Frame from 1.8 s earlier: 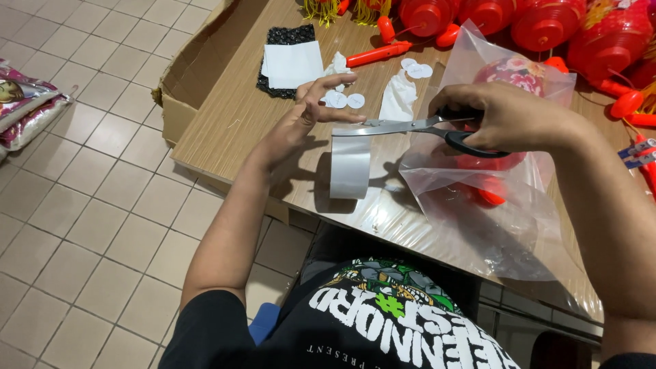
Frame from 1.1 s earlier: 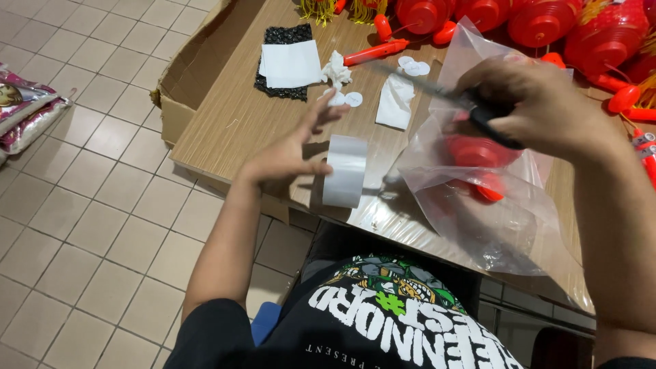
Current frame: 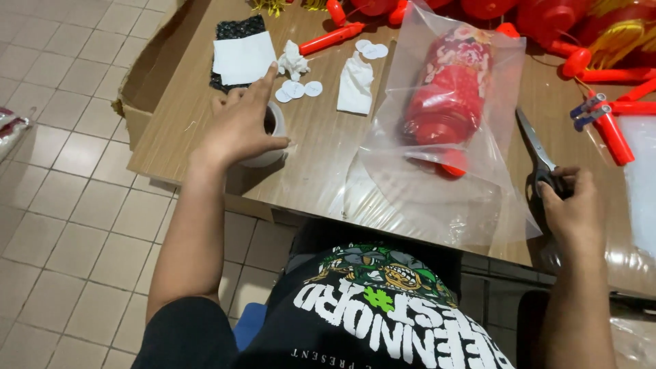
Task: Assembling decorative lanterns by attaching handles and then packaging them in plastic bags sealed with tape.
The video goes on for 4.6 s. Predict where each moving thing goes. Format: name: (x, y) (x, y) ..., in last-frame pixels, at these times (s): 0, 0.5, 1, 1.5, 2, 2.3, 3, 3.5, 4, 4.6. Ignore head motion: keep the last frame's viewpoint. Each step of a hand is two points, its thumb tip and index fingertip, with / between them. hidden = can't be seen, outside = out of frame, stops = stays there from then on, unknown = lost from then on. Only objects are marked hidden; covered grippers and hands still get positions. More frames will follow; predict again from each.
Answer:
black-handled scissors: (541, 162) (564, 166) (608, 156) stops
red floral lantern in clear plastic bag: (449, 108) (471, 108) (468, 101) (455, 111) (456, 110) (457, 112) (455, 106) (448, 108) (451, 107) (444, 108)
left hand: (292, 145)/(276, 64) (390, 173)/(401, 110) (365, 141)/(369, 99) (380, 113)/(352, 65) (382, 117)/(333, 78) (441, 157)/(442, 99) (435, 157)/(441, 94) (427, 156)/(426, 88) (438, 163)/(435, 103) (439, 167)/(438, 109)
right hand: (543, 186)/(553, 178) (534, 196)/(548, 175) (536, 176)/(517, 182) (510, 145)/(501, 165) (511, 148)/(507, 170) (512, 149)/(507, 174) (460, 98)/(447, 72) (449, 111)/(448, 102) (491, 82)/(515, 72) (443, 99)/(457, 83)

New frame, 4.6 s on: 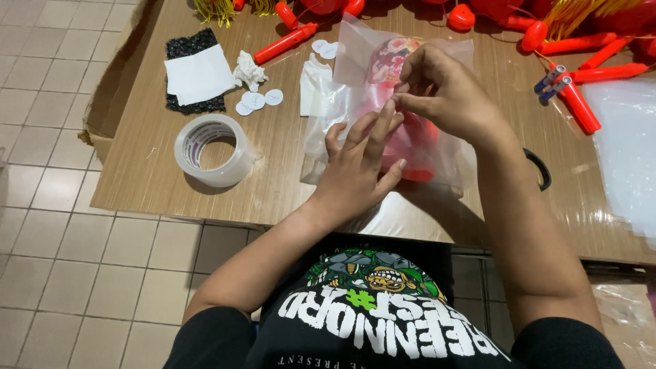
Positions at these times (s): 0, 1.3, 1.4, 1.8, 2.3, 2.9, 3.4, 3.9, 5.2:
red floral lantern in clear plastic bag: (395, 108) (394, 106) (394, 105) (396, 105) (397, 104) (412, 110) stops
round white paper label: (274, 97) (274, 97) (274, 97) (274, 97) (274, 97) (274, 97) (274, 97) (272, 96) (367, 85)
left hand: (402, 166)/(389, 110) (402, 159)/(399, 110) (402, 160)/(398, 114) (392, 159)/(383, 121) (377, 151)/(356, 110) (363, 164)/(339, 114) (269, 90)/(272, 83) (268, 103)/(271, 90) (361, 76)/(363, 71)
right hand: (395, 97)/(406, 79) (400, 76)/(406, 76) (399, 77)/(404, 57) (409, 58)/(420, 37) (418, 53)/(428, 41) (493, 135)/(534, 117) (506, 153)/(535, 145) (502, 154)/(529, 145) (500, 155)/(525, 145)

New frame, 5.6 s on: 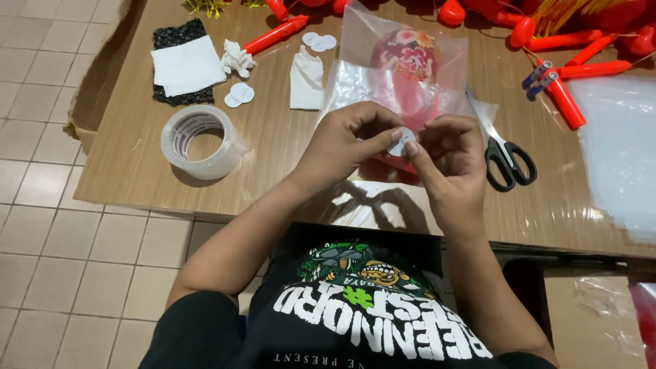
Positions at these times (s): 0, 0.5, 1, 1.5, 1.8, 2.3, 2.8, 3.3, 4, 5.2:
black-handled scissors: (495, 141) (491, 137) (497, 154) (444, 127) (372, 155) (375, 161) (377, 163) (380, 168) (381, 170) (415, 127)
round white paper label: (402, 141) (313, 37) (274, 43) (308, 79) (328, 110) (348, 131) (354, 136) (354, 139) (353, 139) (367, 166)
left hand: (403, 133)/(406, 120) (310, 38)/(310, 43) (279, 41)/(280, 46) (314, 79)/(317, 84) (335, 109)/(337, 113) (356, 131)/(355, 135) (360, 136)/(358, 141) (360, 139)/(357, 143) (357, 142)/(356, 143) (362, 175)/(356, 178)
right hand: (413, 143)/(434, 124) (508, 152)/(519, 146) (520, 166)/(534, 160) (439, 181)/(466, 145) (383, 204)/(389, 156) (384, 210)/(382, 165) (383, 210)/(381, 168) (383, 212)/(380, 171) (382, 212)/(382, 173) (396, 177)/(403, 135)

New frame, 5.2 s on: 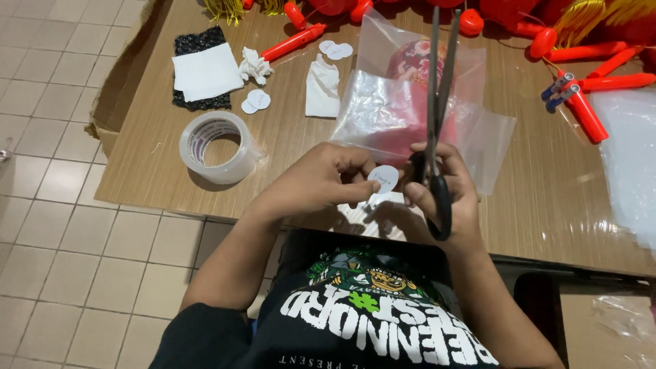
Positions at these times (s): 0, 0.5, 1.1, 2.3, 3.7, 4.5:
black-handled scissors: (436, 144) (409, 142) (401, 167) (396, 180) (556, 144) (519, 152)
round white paper label: (383, 178) (388, 170) (358, 133) (372, 160) (422, 98) (428, 91)
left hand: (376, 185)/(370, 188) (386, 168)/(381, 164) (352, 129)/(356, 131) (369, 158)/(378, 151) (422, 91)/(418, 87) (374, 39)/(366, 26)
right hand: (411, 188)/(418, 145) (379, 179)/(400, 141) (386, 203)/(396, 163) (394, 219)/(395, 178) (537, 175)/(572, 150) (518, 182)/(528, 161)

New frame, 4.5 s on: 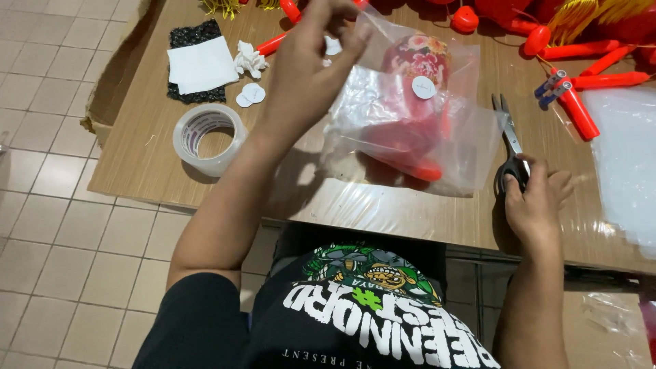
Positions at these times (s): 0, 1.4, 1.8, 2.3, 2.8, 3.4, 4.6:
roll of clear tape: (211, 139) (255, 156) (259, 166) (264, 168) (266, 166) stops
left hand: (366, 32)/(358, 19) (261, 163)/(249, 156) (271, 146)/(268, 143) (259, 122)/(267, 144) (265, 130)/(269, 135) (268, 132)/(269, 125) (271, 133)/(270, 133)
right hand: (511, 179)/(521, 159) (265, 189)/(268, 168) (274, 202)/(277, 179) (274, 207)/(278, 184) (276, 204)/(278, 180) stops

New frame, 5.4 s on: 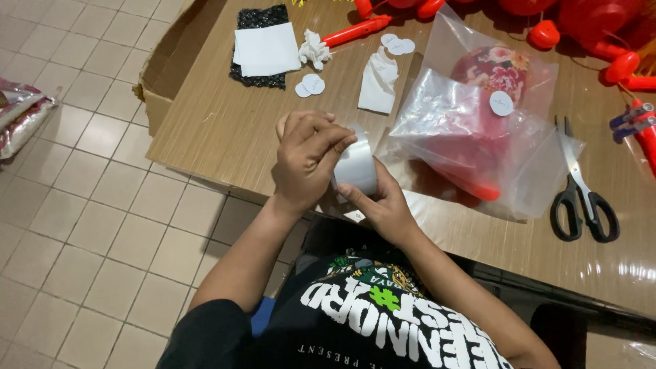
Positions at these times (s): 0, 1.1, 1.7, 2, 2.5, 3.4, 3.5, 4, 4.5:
black-handled scissors: (576, 180) (576, 180) (576, 180) (576, 180) (576, 180) (582, 197) (591, 196) (534, 176) (430, 134)
left hand: (355, 138)/(352, 135) (362, 166)/(365, 161) (328, 92)/(345, 98) (331, 100)/(352, 97) (335, 114)/(359, 106) (325, 107)/(360, 103) (326, 108)/(360, 104) (322, 115)/(363, 105) (311, 124)/(362, 112)
right hand: (345, 185)/(346, 166) (345, 174)/(344, 161) (348, 193)/(354, 174) (361, 201)/(360, 177) (430, 241)/(412, 212) (590, 222)/(610, 212) (603, 227)/(625, 218) (532, 229)/(574, 166) (447, 177)/(459, 120)

